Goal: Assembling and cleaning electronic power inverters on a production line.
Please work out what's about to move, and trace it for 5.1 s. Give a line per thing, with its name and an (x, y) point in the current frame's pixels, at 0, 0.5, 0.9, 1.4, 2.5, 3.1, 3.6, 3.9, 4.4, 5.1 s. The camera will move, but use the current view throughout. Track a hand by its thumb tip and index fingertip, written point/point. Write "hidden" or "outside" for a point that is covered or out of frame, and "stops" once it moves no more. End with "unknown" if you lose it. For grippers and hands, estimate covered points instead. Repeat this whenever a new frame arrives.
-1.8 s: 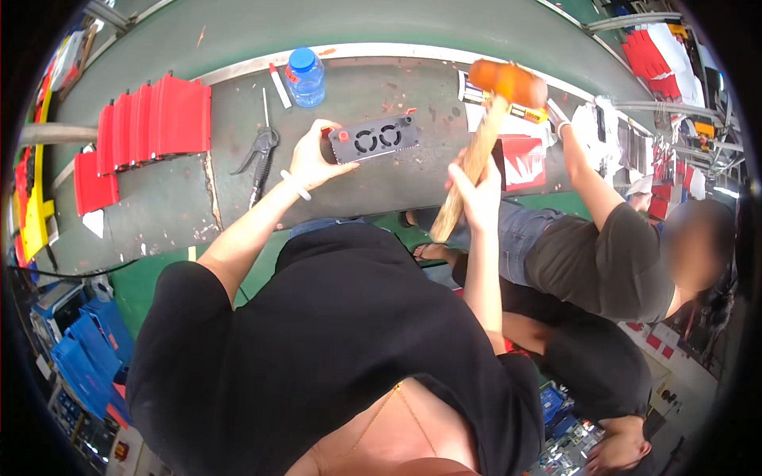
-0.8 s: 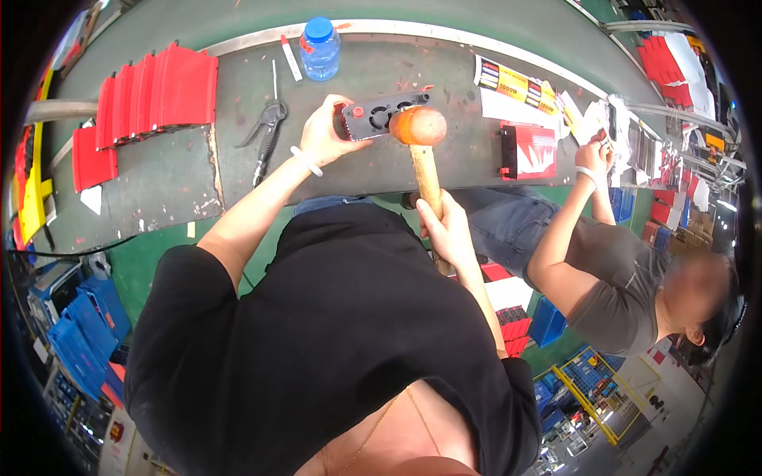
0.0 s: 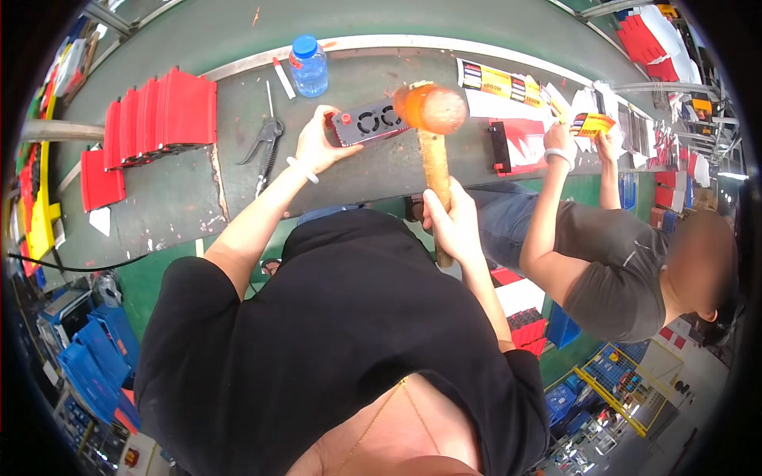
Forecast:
red power inverter: (370, 123) (368, 120) (366, 113) (363, 108) (354, 124) (379, 116) (369, 115) (366, 115) (378, 115) (377, 114)
orange mallet with wooden handle: (433, 152) (441, 158) (465, 187) (461, 199) (412, 159) (384, 145) (374, 152) (372, 147) (390, 144) (390, 152)
left hand: (359, 148)/(338, 113) (354, 145)/(333, 113) (345, 134)/(327, 97) (342, 128)/(324, 88) (342, 137)/(327, 101) (350, 140)/(337, 99) (337, 137)/(324, 99) stops
right hand: (424, 193)/(426, 196) (432, 196)/(429, 198) (449, 214)/(453, 206) (445, 223)/(452, 214) (414, 201)/(420, 196) (390, 188)/(405, 187) (382, 193)/(398, 193) (385, 194)/(402, 190) (397, 190)/(411, 189) (389, 191)/(404, 192)

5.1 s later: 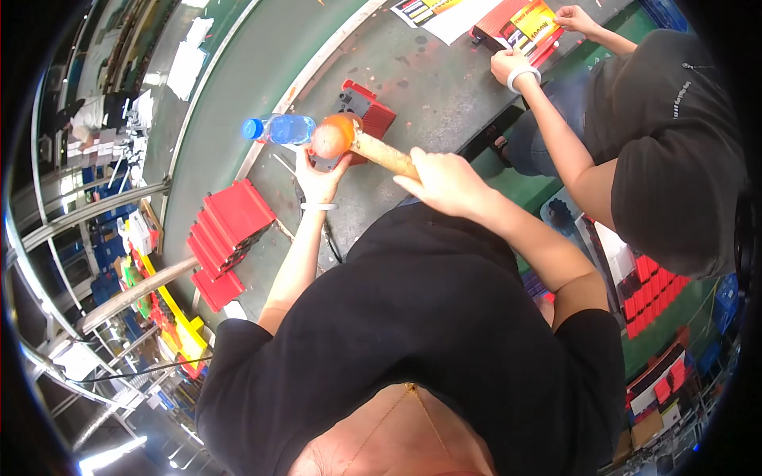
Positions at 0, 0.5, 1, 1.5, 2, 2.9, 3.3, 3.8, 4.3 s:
red power inverter: (363, 115) (346, 112) (373, 76) (385, 79) (363, 80) (365, 76) (385, 77) (378, 84) (380, 86)
orange mallet with wooden handle: (374, 149) (412, 181) (458, 162) (477, 189) (459, 184) (466, 204) (474, 206) (478, 186) (472, 177)
left hand: (348, 157)/(318, 141) (331, 127)/(310, 126) (337, 79)/(322, 82) (351, 78)/(337, 79) (326, 77)/(317, 76) (332, 74)/(323, 74) (363, 78)/(341, 73) (357, 86)/(343, 80) (350, 92)/(346, 94)
right hand: (397, 182)/(419, 171) (444, 208)/(459, 192) (475, 197)/(492, 194) (484, 210)/(500, 205) (463, 206)/(475, 200) (470, 228)/(484, 223) (484, 235)/(499, 228) (484, 216)/(496, 207) (482, 205)/(492, 201)

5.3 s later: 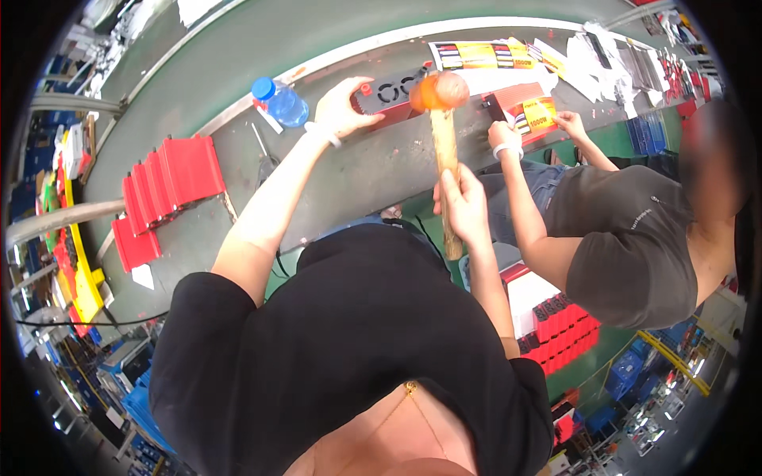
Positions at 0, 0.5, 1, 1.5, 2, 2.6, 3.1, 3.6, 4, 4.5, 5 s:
red power inverter: (391, 96) (385, 97) (384, 96) (402, 92) (402, 85) (405, 76) (397, 65) (409, 68) (399, 70) stops
orange mallet with wooden handle: (444, 140) (429, 124) (430, 123) (448, 157) (435, 195) (426, 194) (416, 187) (417, 192) (396, 167) (372, 146) (360, 139)
left hand: (381, 117)/(370, 82) (384, 117)/(373, 82) (385, 116)/(373, 83) (379, 116)/(369, 83) (361, 84)/(346, 62) (367, 51)/(355, 47) (374, 31)/(359, 26) (395, 34)/(371, 23) (397, 41)/(371, 34) (395, 44)/(371, 37) (400, 55)/(374, 40)
right hand: (443, 172)/(438, 177) (425, 158)/(427, 162) (430, 156)/(428, 164) (449, 182)/(433, 188) (432, 216)/(435, 224) (424, 218)/(433, 223) (414, 210)/(422, 212) (413, 215)/(426, 212) (399, 192)/(411, 187) (380, 171)/(392, 163) (386, 161)/(388, 147)

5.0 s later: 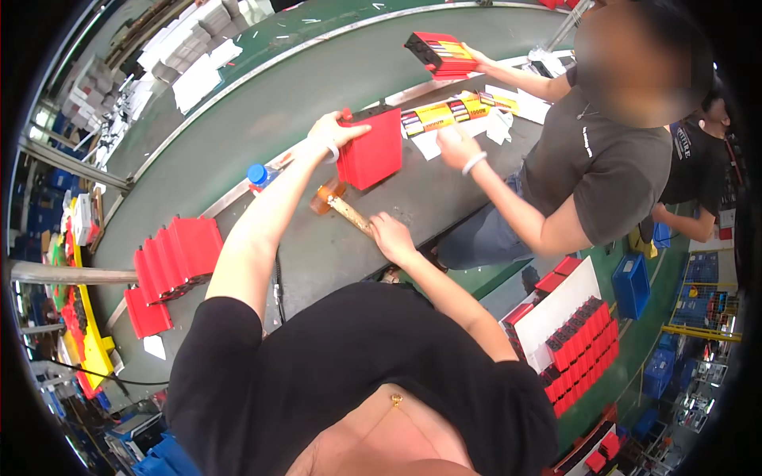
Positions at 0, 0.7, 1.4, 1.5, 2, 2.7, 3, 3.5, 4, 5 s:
red power inverter: (369, 148) (379, 167) (460, 228) (460, 228) (460, 228) (460, 228) (460, 228) (460, 228) (460, 228) hidden
red power inverter: (196, 245) (196, 245) (196, 245) (196, 245) (206, 236) (251, 353) (246, 369) (209, 393) (229, 417) (243, 440)
black air blow gun: (269, 247) (269, 247) (269, 247) (269, 247) (269, 247) (269, 247) (269, 247) (280, 231) (246, 411) (239, 396)
left hand: (368, 130)/(346, 120) (392, 182)/(359, 155) (354, 236)/(345, 226) (323, 302)/(324, 303) (304, 398)/(306, 395) (258, 376)/(227, 336) (253, 389)/(233, 360) (223, 412)/(204, 394) (245, 428)/(229, 427) (258, 445)/(244, 448)
right hand: (372, 228)/(372, 216) (387, 243)/(378, 257) (376, 306)/(377, 309) (340, 283)/(343, 291) (194, 224)/(210, 215) (247, 322)/(248, 320) (260, 270)/(276, 269) (278, 261)/(276, 247) (260, 420)/(261, 413) (258, 405)/(257, 400)

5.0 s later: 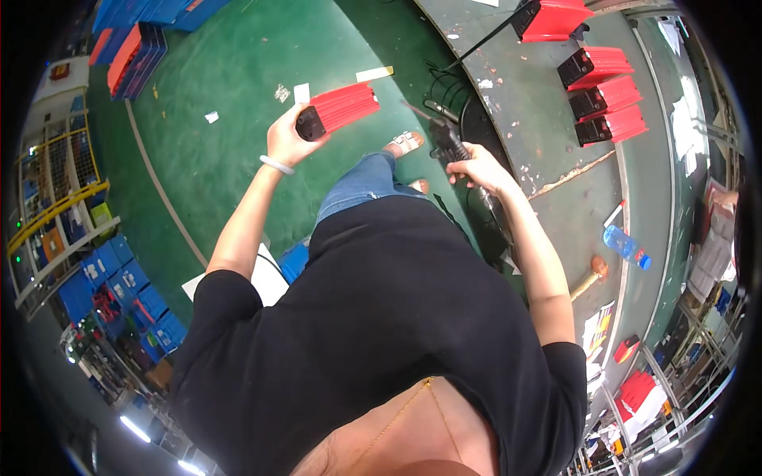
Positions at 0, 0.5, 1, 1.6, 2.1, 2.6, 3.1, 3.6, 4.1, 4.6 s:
red power inverter: (338, 109) (343, 103) (334, 106) (333, 115) (332, 118) (330, 117) (331, 117) (353, 111) (433, 128) (474, 153)
black air blow gun: (446, 138) (439, 148) (445, 163) (430, 176) (420, 169) (432, 147) (432, 170) (581, 192) (577, 219) (577, 219)
dark gray cloth: hidden hidden hidden hidden hidden hidden hidden hidden (580, 204) (588, 154)
left hand: (330, 133)/(314, 105) (335, 128)/(317, 99) (322, 105)/(308, 96) (303, 106)/(311, 110) (300, 113)/(310, 116) (298, 112)/(309, 114) (302, 110)/(312, 111) (323, 116)/(325, 105) (408, 150)/(406, 103) (447, 168)/(459, 118)
right hand: (445, 175)/(445, 169) (442, 186)/(440, 177) (456, 191)/(454, 178) (449, 190)/(438, 174) (441, 190)/(431, 177) (438, 178)/(436, 166) (444, 190)/(438, 175) (566, 196)/(560, 197) (589, 201)/(585, 204) (610, 164)/(590, 134)

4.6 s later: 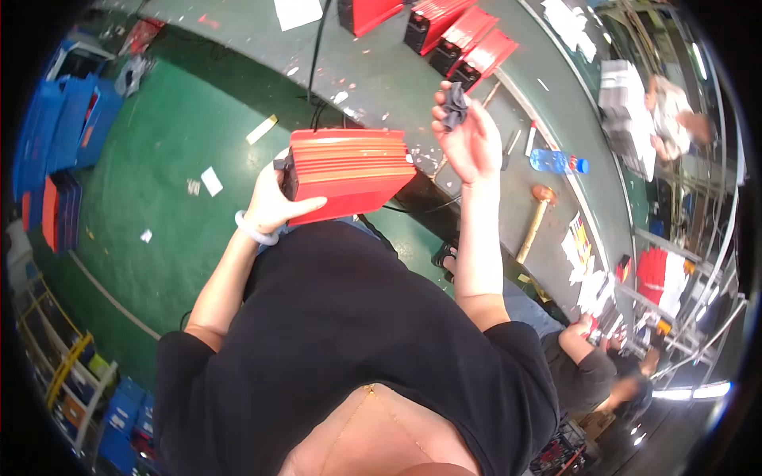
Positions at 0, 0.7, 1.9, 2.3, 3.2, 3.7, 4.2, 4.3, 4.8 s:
red power inverter: (348, 171) (378, 152) (411, 114) (412, 119) (403, 118) (407, 122) (405, 132) (404, 132) (416, 136)
dark gray cloth: (455, 106) (498, 190) (580, 177) (575, 164) (583, 183) (517, 226) (586, 187) (583, 167) (577, 172)
blue plastic bottle: (557, 162) (557, 162) (557, 162) (553, 163) (556, 165) (531, 271) (556, 168) stops
left hand: (325, 202)/(316, 151) (349, 160)/(359, 124) (393, 123)/(390, 95) (394, 127)/(393, 99) (387, 119)/(384, 95) (393, 119)/(394, 95) (390, 135)/(381, 113) (389, 137)/(377, 116) (401, 140)/(395, 119)
right hand: (480, 102)/(448, 86) (514, 187)/(506, 168) (581, 177)/(585, 178) (570, 169)/(573, 169) (586, 185)/(582, 190) (521, 243)/(523, 234) (586, 183)/(585, 190) (582, 164)/(583, 173) (571, 171)/(585, 172)

